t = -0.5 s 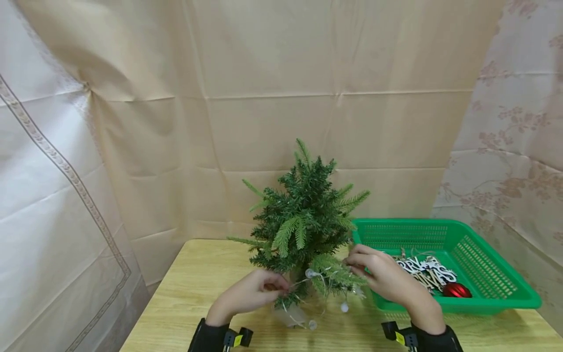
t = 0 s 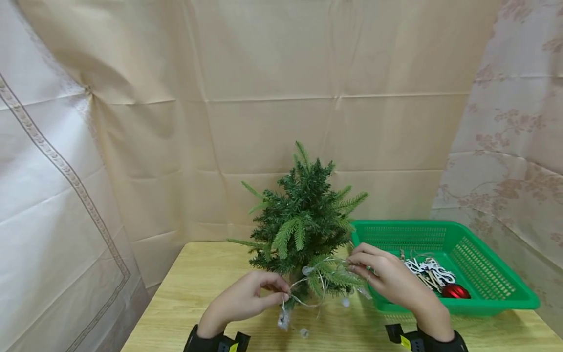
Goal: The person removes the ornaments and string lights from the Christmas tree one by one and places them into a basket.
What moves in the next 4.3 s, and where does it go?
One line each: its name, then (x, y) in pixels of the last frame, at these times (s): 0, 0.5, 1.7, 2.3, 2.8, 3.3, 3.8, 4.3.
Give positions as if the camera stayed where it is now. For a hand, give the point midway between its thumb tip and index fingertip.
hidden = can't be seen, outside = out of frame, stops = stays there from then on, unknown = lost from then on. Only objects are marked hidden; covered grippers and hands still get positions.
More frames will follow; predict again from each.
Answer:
string lights with battery box: (320, 291) (319, 293) (343, 299) (353, 296) (361, 303) (364, 310) (350, 321) (338, 324)
left hand: (290, 296) (288, 295) (310, 309) (322, 307) (324, 303) (323, 299) (319, 292) (318, 290)
right hand: (350, 270) (351, 267) (374, 272) (379, 266) (389, 278) (393, 286) (356, 303) (323, 310)

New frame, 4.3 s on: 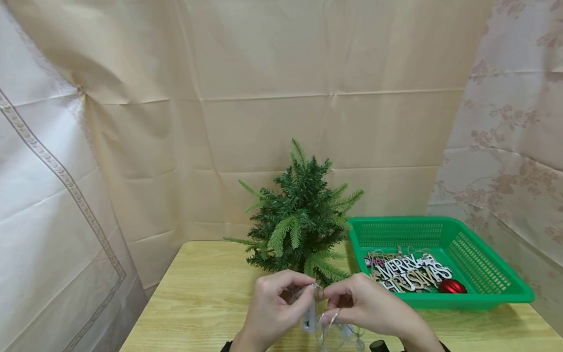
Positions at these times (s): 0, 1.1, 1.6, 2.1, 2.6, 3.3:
string lights with battery box: (334, 321) (330, 312) (344, 306) (386, 284) (415, 263) (413, 260)
left hand: (314, 287) (314, 290) (322, 292) (339, 298) (382, 312) (385, 299)
right hand: (320, 308) (330, 287) (345, 284) (396, 259) (422, 239) (420, 238)

